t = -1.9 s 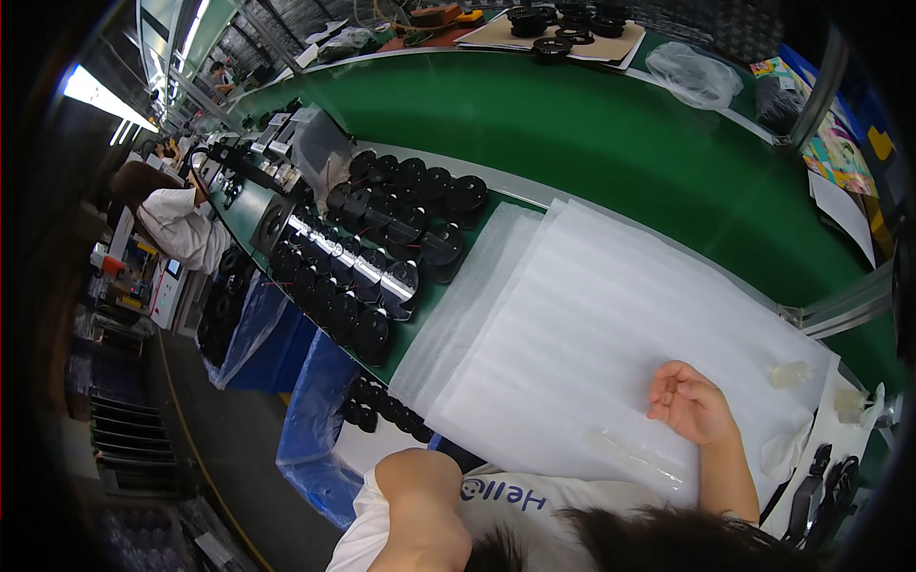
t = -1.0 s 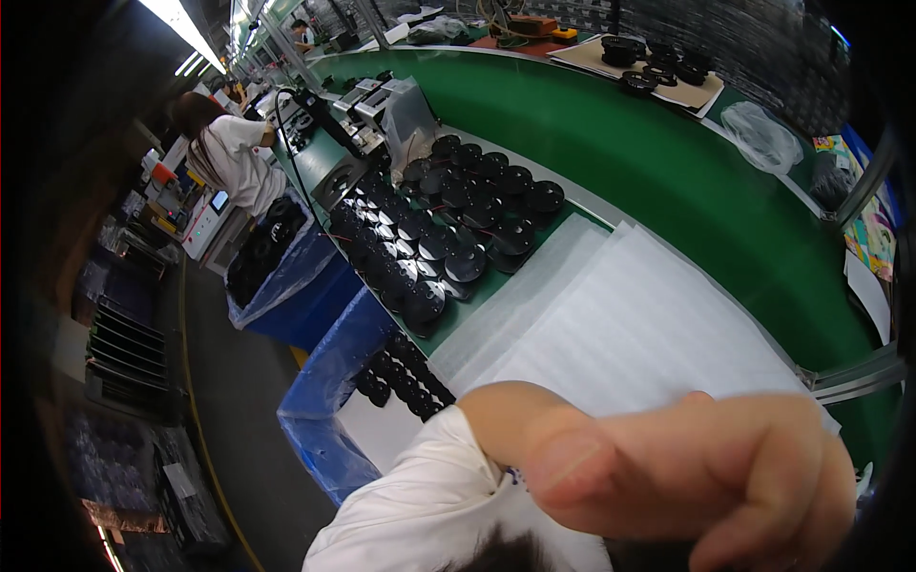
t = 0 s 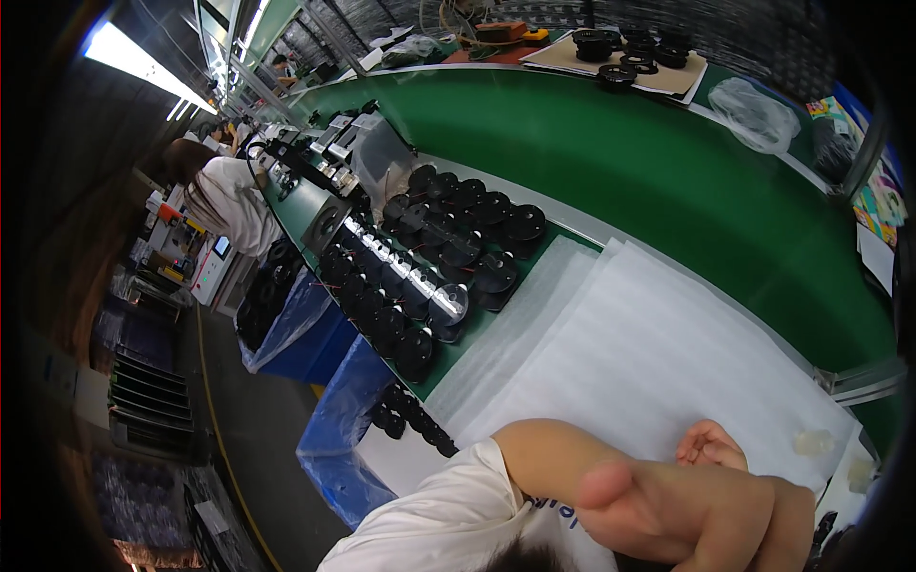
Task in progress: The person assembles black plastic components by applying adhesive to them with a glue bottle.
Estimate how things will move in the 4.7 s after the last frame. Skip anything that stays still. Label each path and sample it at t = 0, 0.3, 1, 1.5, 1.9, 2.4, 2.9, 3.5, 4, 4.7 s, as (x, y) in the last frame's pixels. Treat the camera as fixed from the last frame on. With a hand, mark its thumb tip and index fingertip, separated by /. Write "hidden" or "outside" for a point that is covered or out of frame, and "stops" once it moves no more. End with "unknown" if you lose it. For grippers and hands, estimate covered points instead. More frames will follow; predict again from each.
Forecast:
left hand: outside/(686, 390) outside/(665, 469) (612, 562)/outside (414, 535)/outside outside (258, 453)/(307, 494) (638, 279)/(624, 292) (643, 299)/(616, 307) (655, 314)/(628, 322) (665, 333)/(642, 335)

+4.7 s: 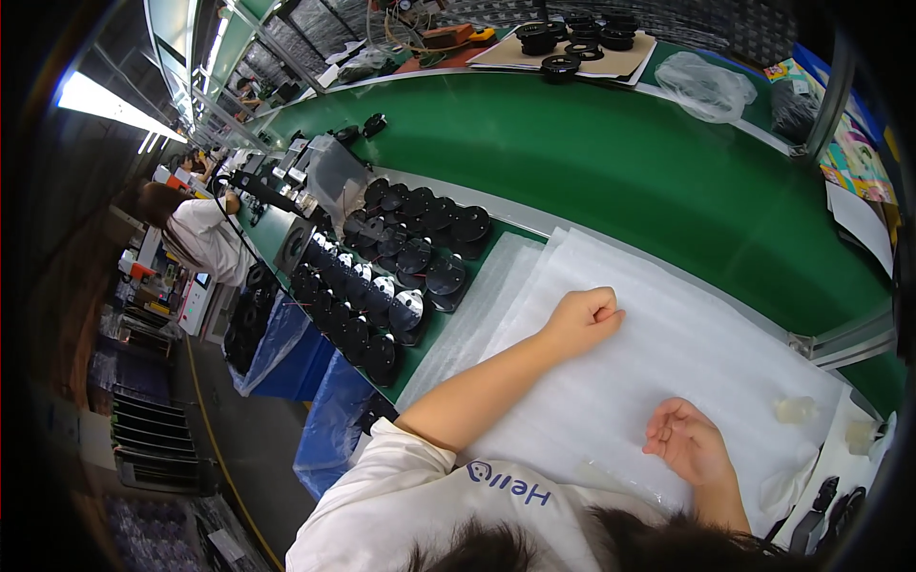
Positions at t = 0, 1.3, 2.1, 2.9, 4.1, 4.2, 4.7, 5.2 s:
left hand: (619, 315)/(594, 320) (608, 333)/(595, 331) (633, 341)/(619, 338) (636, 340)/(623, 338) (639, 340)/(626, 337) (629, 334)/(618, 329) (523, 301)/(496, 289) (526, 284)/(494, 277)
right hand: (678, 422)/(662, 414) (650, 424)/(632, 410) (681, 426)/(664, 417) (688, 425)/(670, 414) (690, 421)/(674, 413) (689, 421)/(672, 413) (694, 419)/(676, 413) (697, 417)/(681, 407)

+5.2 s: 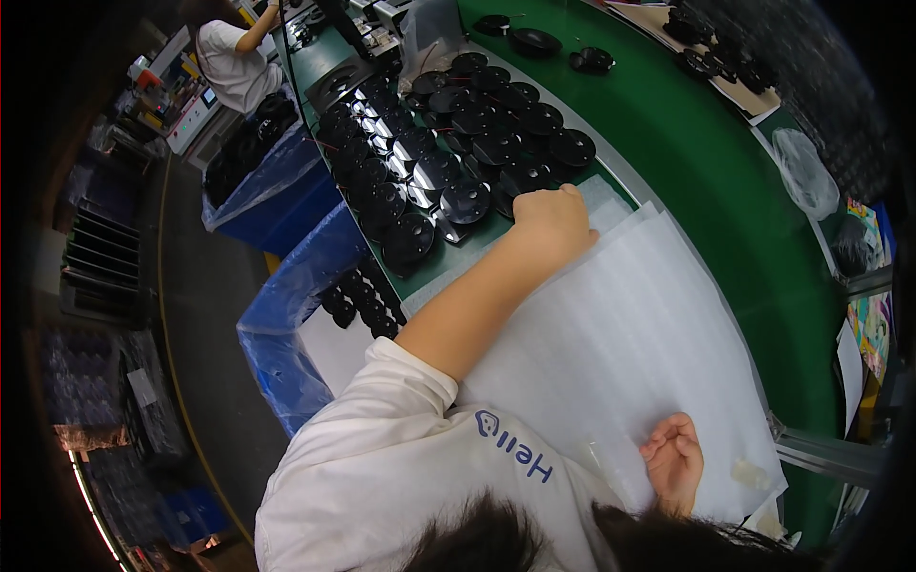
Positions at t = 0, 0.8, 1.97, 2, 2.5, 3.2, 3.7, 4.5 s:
translucent glue bottle: (749, 473) (749, 473) (749, 473) (749, 473) (749, 473) (749, 473) (809, 437) (839, 453)
black plastic geared component with wire: (591, 60) (591, 60) (591, 60) (591, 60) (591, 60) (591, 60) (591, 60) (716, 175)
left hand: (593, 235)/(561, 210) (617, 234)/(604, 204) (653, 277)/(650, 258) (652, 275)/(649, 257) (654, 270)/(645, 255) (638, 263)/(630, 252) (635, 255)/(629, 245) (716, 178)/(698, 139)
right hand: (684, 437)/(674, 422) (685, 437)/(675, 419) (686, 439)/(678, 423) (689, 439)/(683, 423) (727, 554)/(749, 532) (704, 489)/(736, 461) (776, 434)/(817, 422) (837, 465)/(819, 418)

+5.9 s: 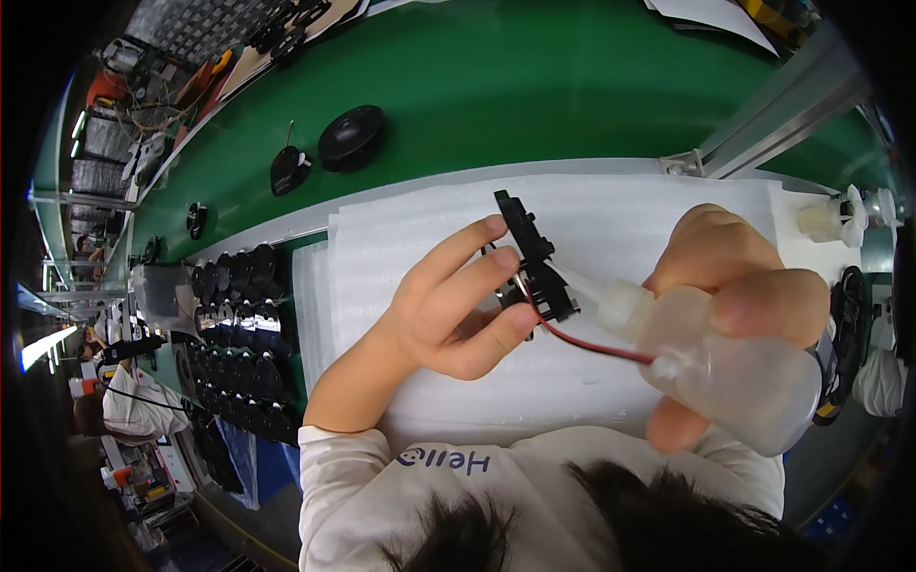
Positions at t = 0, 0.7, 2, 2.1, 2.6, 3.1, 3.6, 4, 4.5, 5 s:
translucent glue bottle: (716, 365) (703, 367) (670, 414) (669, 413) (670, 424) (661, 421) (655, 417) (656, 417) (664, 198) (760, 338)
black plastic geared component with wire: (532, 265) (540, 262) (519, 258) (518, 255) (510, 261) (508, 264) (492, 249) (485, 240) (480, 223) (535, 258)
left hand: (518, 299)/(531, 297) (523, 302)/(538, 293) (537, 313)/(503, 259) (537, 319)/(493, 246) (531, 328)/(471, 211) (523, 338)/(479, 218) (445, 270)/(480, 210) (424, 254)/(493, 201) (504, 269)/(460, 220) (517, 295)/(536, 314)
right hand: (636, 456)/(725, 300) (629, 434)/(702, 315) (619, 464)/(677, 410) (617, 465)/(673, 413) (619, 470)/(676, 424) (617, 465)/(666, 419) (608, 452)/(651, 415) (610, 453)/(657, 409) (735, 191)/(633, 173) (727, 457)/(757, 289)

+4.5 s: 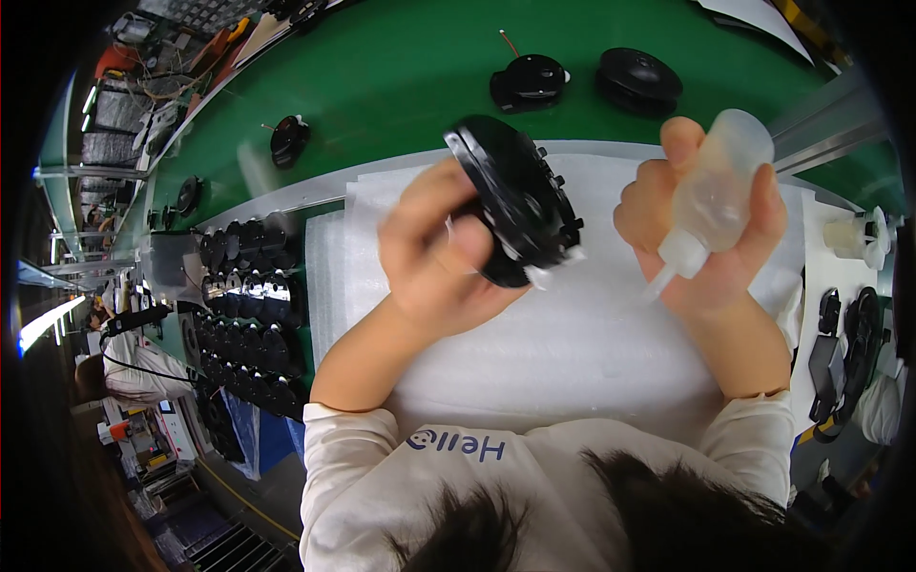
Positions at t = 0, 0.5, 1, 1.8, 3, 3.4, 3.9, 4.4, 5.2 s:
translucent glue bottle: (716, 193) (798, 352) (736, 384) (741, 109) (777, 351) (745, 359) (721, 373) (696, 402) (694, 398)
black plastic geared component with wire: (512, 200) (573, 242) (567, 245) (526, 73) (749, 106) stops
black plastic geared component with wire: (528, 82) (528, 82) (528, 82) (528, 82) (558, 222) (553, 230) (534, 225) stops
left hand: (535, 253)/(493, 196) (545, 280)/(571, 306) (546, 288)/(571, 306) (553, 82)/(508, 59) (535, 271)/(557, 268) (525, 268)/(558, 272) (527, 270)/(526, 236) (546, 274)/(497, 196) (556, 322)/(501, 183)
right hand: (791, 198)/(682, 161) (752, 476)/(808, 307) (675, 486)/(757, 350) (764, 87)/(728, 95) (699, 462)/(788, 286) (671, 451)/(750, 302) (662, 441)/(730, 326) (638, 446)/(704, 386) (637, 439)/(695, 396)

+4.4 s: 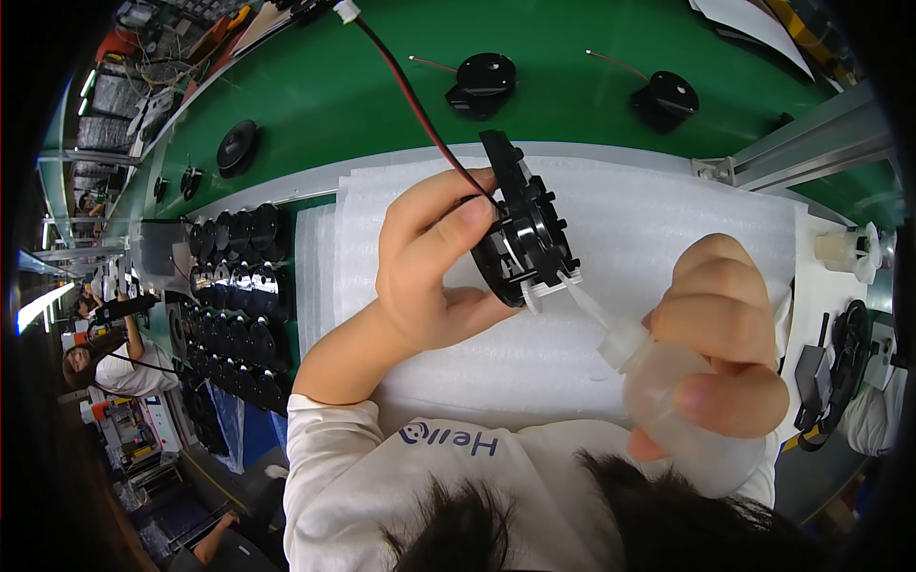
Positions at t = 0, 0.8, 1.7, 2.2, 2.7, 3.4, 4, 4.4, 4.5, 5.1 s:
translucent glue bottle: (684, 412) (682, 408) (682, 181) (639, 144) (724, 128) (711, 391) (672, 381) (671, 401) (674, 396) (660, 402)
black plastic geared component with wire: (521, 229) (523, 231) (459, 148) (413, 101) stops
black plastic geared component with wire: (481, 84) (481, 84) (481, 84) (481, 84) (637, 69) (527, 233) (517, 232) (517, 231) (527, 223) (509, 218)
left hand: (538, 277)/(494, 198) (547, 326)/(498, 184) (458, 166)/(435, 126) (531, 71)/(470, 63) (641, 114)/(603, 64) (515, 269)/(534, 272) (510, 272)/(527, 262) (513, 251)/(520, 230) (518, 253)/(517, 212) (534, 293)/(482, 163)
right hand: (624, 453)/(693, 398) (623, 446)/(683, 407) (705, 157)/(647, 154) (669, 112)/(624, 128) (770, 114)/(701, 96) (636, 462)/(726, 365) (598, 414)/(668, 361) (608, 423)/(664, 387) (604, 421)/(663, 389) (597, 431)/(658, 406)

